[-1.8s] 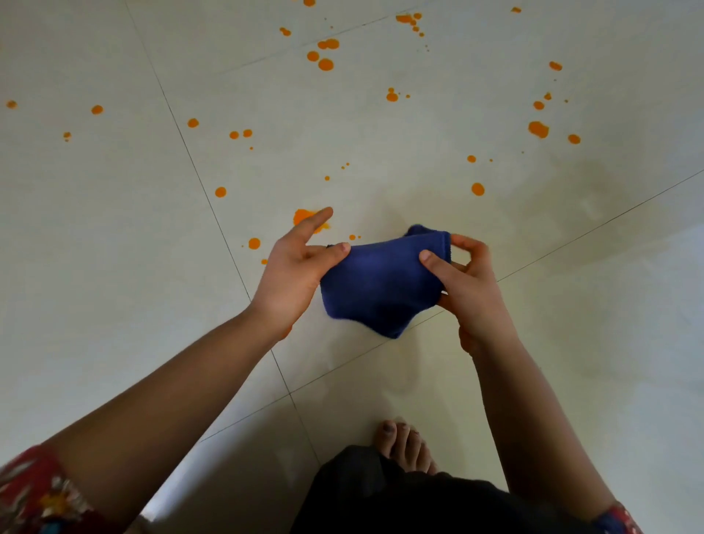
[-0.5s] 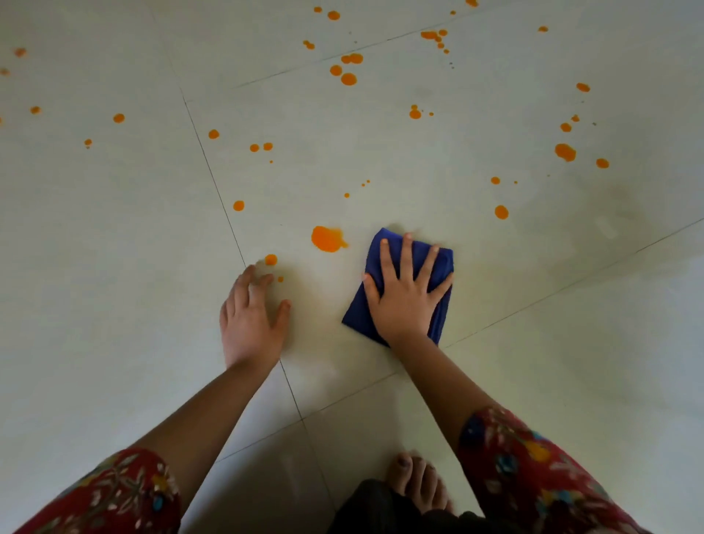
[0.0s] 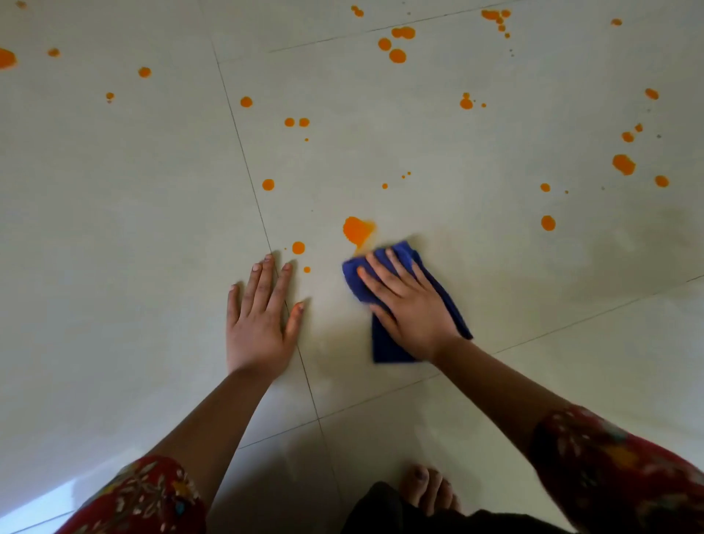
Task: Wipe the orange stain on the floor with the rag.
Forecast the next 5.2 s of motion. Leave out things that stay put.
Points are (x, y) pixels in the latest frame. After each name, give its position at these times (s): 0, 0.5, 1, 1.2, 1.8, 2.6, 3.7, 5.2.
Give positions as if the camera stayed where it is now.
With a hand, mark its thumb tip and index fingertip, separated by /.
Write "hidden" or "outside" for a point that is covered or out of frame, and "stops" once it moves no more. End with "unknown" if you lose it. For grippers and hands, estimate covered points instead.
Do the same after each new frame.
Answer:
blue cloth rag: (403, 304) (381, 260) (352, 316) (405, 229) (349, 226) (419, 363) (418, 296) (305, 187)
left hand: (296, 303)/(285, 264) (297, 303)/(285, 263) (248, 300)/(236, 267) (247, 302)/(237, 266) (232, 314)/(223, 276) (289, 302)/(282, 264) (265, 283)/(286, 244) (225, 188)/(224, 156)
right hand: (376, 299)/(368, 267) (351, 261)/(338, 231) (325, 332)/(297, 306) (373, 227)/(368, 196) (312, 225)/(306, 193) (390, 374)/(365, 344) (386, 305)/(374, 272) (291, 193)/(280, 163)

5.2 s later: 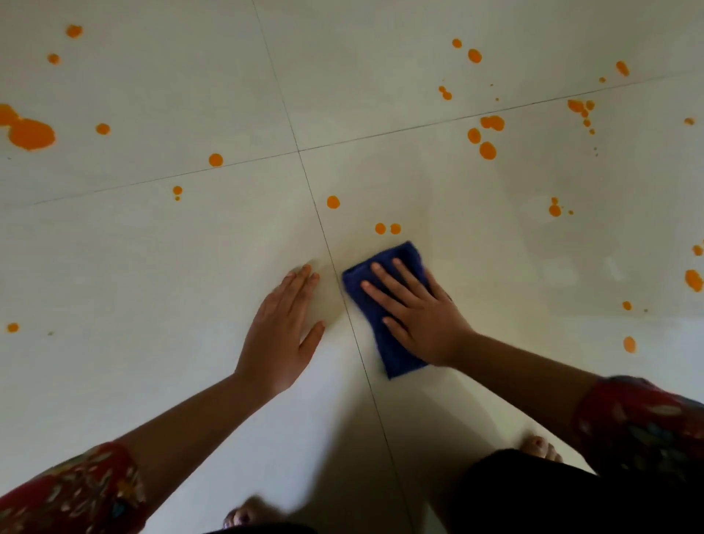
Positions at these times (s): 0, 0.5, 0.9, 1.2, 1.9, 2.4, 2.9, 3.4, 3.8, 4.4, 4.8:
blue cloth rag: (400, 309) (398, 255) (363, 215) (353, 272) (407, 187) (438, 222) (529, 312) (588, 333) (627, 319) (608, 351) (636, 343)
left hand: (322, 318)/(314, 273) (321, 323)/(289, 275) (320, 324)/(287, 276) (320, 324)/(288, 278) (320, 325)/(288, 276) (328, 325)/(308, 281) (462, 343)/(447, 279) (562, 321)/(535, 269) (542, 324)/(526, 284) (565, 324)/(552, 281) (581, 314)/(575, 274)
right hand: (385, 315)/(370, 278) (370, 258)/(367, 222) (340, 221)/(332, 187) (329, 288)/(308, 253) (382, 193)/(374, 163) (416, 226)/(413, 192) (506, 310)/(499, 274) (560, 335)/(557, 296) (600, 316)/(605, 283) (587, 357)/(577, 323) (613, 342)/(608, 309)

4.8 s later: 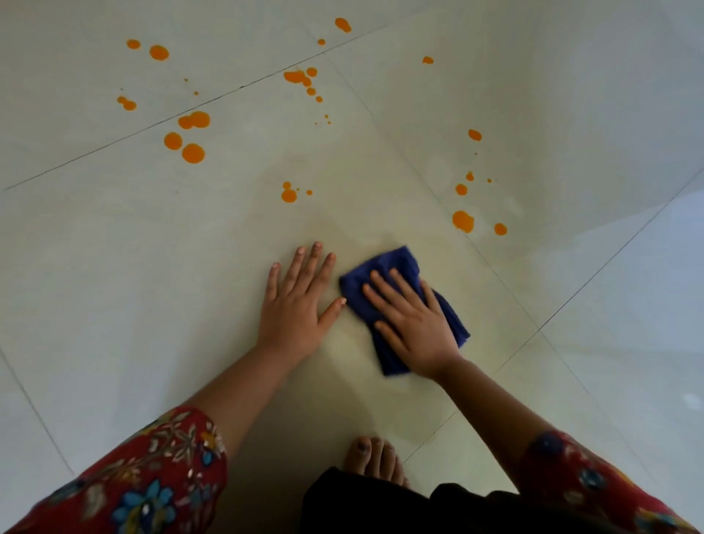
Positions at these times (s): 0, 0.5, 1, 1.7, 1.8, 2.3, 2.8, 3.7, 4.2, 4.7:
blue cloth rag: (403, 310) (412, 308) (478, 281) (452, 218) (441, 247) (386, 242) (396, 239) (538, 188) (520, 191) (502, 149)
left hand: (339, 299)/(328, 256) (340, 300)/(327, 256) (348, 263)/(340, 222) (348, 263)/(344, 222) (349, 263)/(344, 222) (297, 278)/(313, 227) (242, 248)/(255, 215) (404, 184)/(404, 171) (426, 172)/(421, 147) (438, 208)/(419, 153)
right hand: (380, 317)/(371, 282) (389, 317)/(377, 284) (458, 276)/(459, 249) (430, 212)/(434, 185) (418, 249)/(412, 221) (362, 239)/(352, 222) (424, 193)/(397, 197) (567, 161)/(559, 164) (496, 171)/(511, 153) (482, 137)/(496, 115)

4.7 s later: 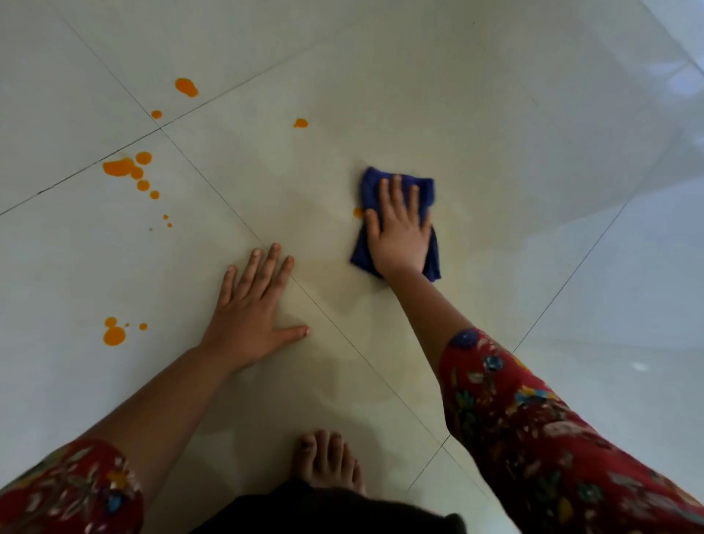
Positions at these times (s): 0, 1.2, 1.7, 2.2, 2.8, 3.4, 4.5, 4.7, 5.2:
blue cloth rag: (397, 225) (404, 270) (381, 273) (384, 347) (270, 301) (339, 237) (359, 148) (298, 175) (313, 186)
left hand: (310, 326)/(289, 252) (282, 337)/(246, 230) (285, 338)/(249, 233) (282, 339)/(250, 237) (193, 292)/(186, 252) (222, 281)/(221, 239) (269, 247)/(248, 191) (268, 246)/(249, 191) (249, 250)/(227, 190)
right hand: (372, 213)/(388, 184) (377, 265)/(377, 231) (354, 272)/(350, 241) (351, 337)/(369, 299) (232, 306)/(234, 264) (310, 232)/(320, 197) (337, 131)/(353, 107) (273, 177)/(263, 148) (285, 189)/(276, 160)

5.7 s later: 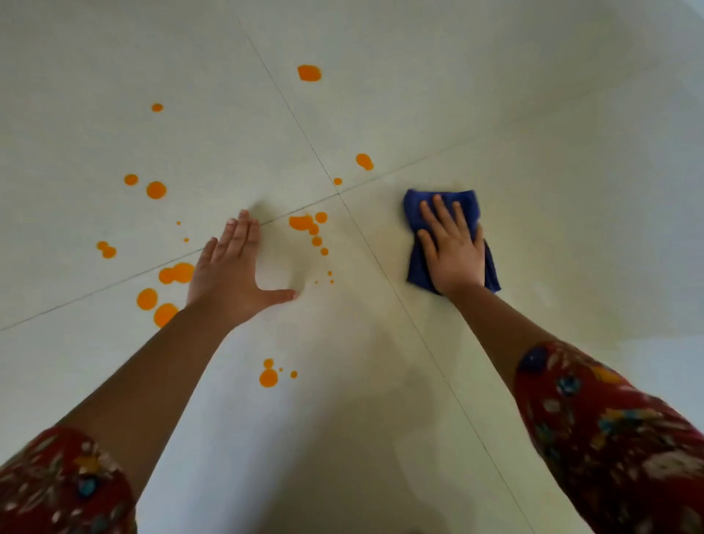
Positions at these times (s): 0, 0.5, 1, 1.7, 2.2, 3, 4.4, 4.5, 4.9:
blue cloth rag: (449, 242) (430, 192) (410, 169) (337, 195) (335, 239) (375, 254) (248, 410) (271, 452) (242, 456)
left hand: (299, 289)/(250, 215) (303, 286)/(256, 211) (303, 283)/(255, 207) (302, 281)/(256, 207) (300, 286)/(258, 210) (213, 402)/(209, 334) (152, 426)/(153, 375) (150, 425)/(152, 374) (141, 427)/(150, 379)
right hand: (423, 231)/(426, 205) (407, 180)/(416, 155) (384, 160)/(389, 137) (311, 198)/(305, 171) (306, 247)/(294, 218) (340, 253)/(343, 220) (223, 411)/(223, 369) (242, 456)/(236, 412) (211, 470)/(202, 421)

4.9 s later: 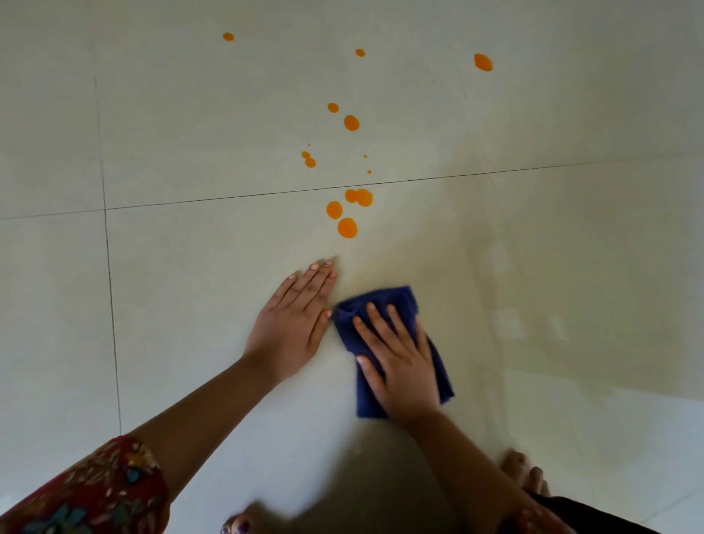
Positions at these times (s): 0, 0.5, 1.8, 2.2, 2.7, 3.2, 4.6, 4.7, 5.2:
blue cloth rag: (392, 352) (323, 333) (277, 312) (310, 352) (306, 342) (306, 350) (293, 301) (285, 298) (295, 309)
left hand: (322, 306)/(327, 272) (208, 318)/(212, 291) (201, 285)/(225, 288) (260, 319)/(282, 317) (252, 309)/(260, 319) (175, 335)/(195, 342) (123, 276)/(138, 254) (110, 258)/(122, 241) (188, 361)/(189, 306)
right hand: (362, 356)/(361, 318) (288, 327)/(284, 292) (320, 283)/(292, 272) (244, 352)/(265, 340) (337, 286)/(362, 310) (398, 278)/(390, 289) (394, 229)/(380, 216) (382, 237)/(362, 227) (385, 278)/(388, 265)

